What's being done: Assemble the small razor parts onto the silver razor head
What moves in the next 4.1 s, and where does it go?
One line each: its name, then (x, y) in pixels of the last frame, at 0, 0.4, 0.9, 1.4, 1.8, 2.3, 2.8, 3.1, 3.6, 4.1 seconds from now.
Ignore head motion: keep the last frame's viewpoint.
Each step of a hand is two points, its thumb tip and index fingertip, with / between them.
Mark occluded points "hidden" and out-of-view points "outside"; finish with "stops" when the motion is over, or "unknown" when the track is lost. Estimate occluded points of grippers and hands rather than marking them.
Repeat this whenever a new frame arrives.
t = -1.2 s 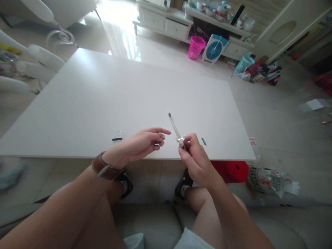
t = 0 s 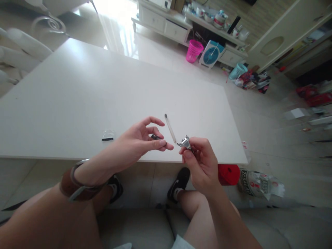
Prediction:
silver and black razor handle: (187, 145) (187, 146) (185, 147) (179, 150) (178, 150) (177, 150) (176, 149) stops
black razor blade cartridge: (155, 138) (162, 135) (167, 137) (171, 141) (172, 143) (172, 143) (171, 142) stops
left hand: (171, 139)/(164, 127) (173, 141)/(162, 133) (171, 141)/(172, 138) (171, 143)/(172, 140) (170, 148)/(172, 144) (170, 146)/(172, 142) stops
right hand: (186, 152)/(184, 146) (188, 151)/(182, 152) (185, 152)/(182, 157) (180, 153)/(177, 160) (178, 153)/(174, 160) (178, 151)/(172, 159) (175, 150)/(175, 161) (176, 148)/(176, 160) stops

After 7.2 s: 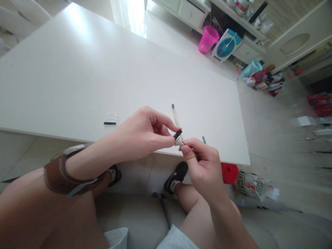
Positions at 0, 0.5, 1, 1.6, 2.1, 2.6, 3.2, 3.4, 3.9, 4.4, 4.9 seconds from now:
silver and black razor handle: (182, 143) (180, 143) (180, 144) (174, 147) (172, 151) (172, 152) (172, 145) (170, 145) (165, 155) (163, 163) (165, 161)
black razor blade cartridge: (177, 134) (176, 135) (175, 136) (169, 142) (167, 145) (167, 147) (167, 143) (165, 144) (160, 155) (158, 163) (160, 162)
left hand: (176, 143)/(178, 140) (174, 143)/(179, 137) (175, 144)/(178, 138) (169, 151)/(172, 144) (169, 152)/(169, 146) (167, 154)/(169, 148) (169, 142)/(170, 141) (168, 143)/(166, 147) (163, 155)/(159, 162) (159, 163)/(154, 170) (160, 161)/(156, 169)
right hand: (181, 144)/(180, 156) (180, 144)/(182, 158) (179, 145)/(183, 160) (175, 150)/(176, 162) (173, 152)/(175, 163) (173, 153)/(176, 164) (172, 147)/(175, 156) (171, 147)/(173, 157) (166, 156)/(168, 164) (164, 165)/(168, 172) (164, 164)/(168, 172)

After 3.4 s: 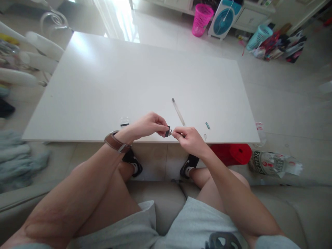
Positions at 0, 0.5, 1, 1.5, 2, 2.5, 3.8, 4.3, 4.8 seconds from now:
silver and black razor handle: (172, 132) (170, 141) (170, 148) (171, 146) (171, 142) (171, 137) (175, 133) stops
black razor blade cartridge: (168, 131) (166, 141) (166, 148) (167, 147) (165, 141) (167, 133) (169, 128) stops
left hand: (170, 130)/(169, 134) (168, 141)/(166, 147) (167, 148)/(163, 154) (167, 146)/(165, 152) (167, 141)/(165, 146) (168, 133)/(167, 138) (169, 129)/(169, 132) (168, 128)/(171, 132) (170, 127)/(173, 129)
right hand: (173, 134)/(176, 141) (171, 142)/(174, 148) (171, 150)/(175, 155) (171, 148)/(176, 154) (171, 145)/(173, 150) (172, 140)/(171, 143) (174, 136)/(170, 137) stops

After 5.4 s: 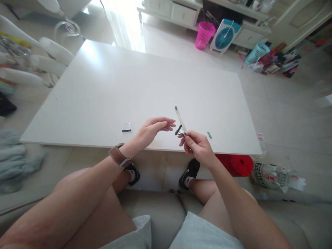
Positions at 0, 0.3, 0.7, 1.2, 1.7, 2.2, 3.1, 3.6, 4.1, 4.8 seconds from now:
silver and black razor handle: (185, 137) (190, 134) (193, 132) (185, 127) (188, 136) (186, 138) (184, 142) (187, 129) (184, 130) (184, 129)
black razor blade cartridge: (178, 129) (185, 124) (190, 120) (183, 118) (184, 118) (183, 119) (182, 121) (178, 121) stops
left hand: (170, 123)/(176, 123) (173, 127)/(178, 125) (180, 127)/(182, 128) (181, 121)/(181, 123) (180, 123)/(181, 118) (179, 121)/(180, 120) (180, 124)/(183, 122) (177, 118)/(177, 122) (178, 121)/(177, 127) (178, 121)/(176, 127)
right hand: (184, 135)/(178, 138) (192, 128)/(184, 134) (195, 124)/(189, 133) (181, 129)/(183, 130) (188, 123)/(182, 128) (184, 126)/(180, 130) (182, 129)/(179, 133) (182, 129)/(183, 130) (180, 129)/(182, 132) (180, 129)/(183, 135)

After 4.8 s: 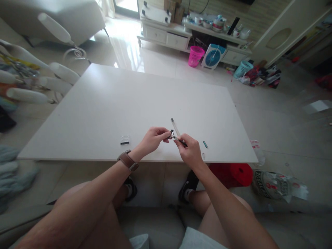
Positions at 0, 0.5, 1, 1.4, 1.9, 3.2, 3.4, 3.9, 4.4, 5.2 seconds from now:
silver and black razor handle: (179, 140) (179, 141) (179, 143) (177, 139) (173, 135) (174, 135) (175, 134) (175, 134) (175, 135) (178, 139)
black razor blade cartridge: (171, 133) (170, 134) (169, 139) (173, 134) (172, 127) (177, 129) (178, 128) (178, 128) (178, 129) (181, 138)
left hand: (173, 133)/(171, 139) (173, 132)/(172, 138) (174, 134)/(173, 139) (173, 131)/(175, 134) (177, 133)/(180, 138) (174, 134)/(174, 144) (175, 134)/(175, 145) (175, 133)/(172, 145) (176, 133)/(172, 145) (179, 143)/(176, 147)
right hand: (175, 140)/(179, 146) (176, 141)/(179, 145) (174, 142)/(177, 146) (175, 138)/(174, 144) (170, 140)/(169, 138) (173, 143)/(175, 142) (174, 142)/(175, 141) (174, 143)/(175, 143) (177, 139)/(177, 142) (183, 138)/(184, 141)

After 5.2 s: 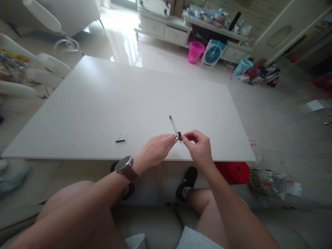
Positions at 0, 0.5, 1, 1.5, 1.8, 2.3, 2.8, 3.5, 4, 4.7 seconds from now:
black razor blade cartridge: (179, 136) (180, 138) (189, 135) (184, 138) (184, 137) (184, 138) (181, 141) (181, 141) (182, 142) (183, 144)
left hand: (177, 141)/(174, 146) (176, 141)/(173, 146) (173, 138)/(168, 146) (177, 139)/(171, 149) (177, 140)/(171, 150) (174, 141)/(167, 149) (179, 142)/(177, 149) (178, 143)/(176, 149) stops
right hand: (182, 136)/(182, 139) (180, 138)/(182, 141) (187, 136)/(188, 140) (184, 137)/(187, 140) (184, 136)/(187, 139) (183, 136)/(188, 138) (182, 141)/(179, 136) (183, 142)/(178, 136) (183, 144)/(179, 138) (185, 146)/(181, 140)

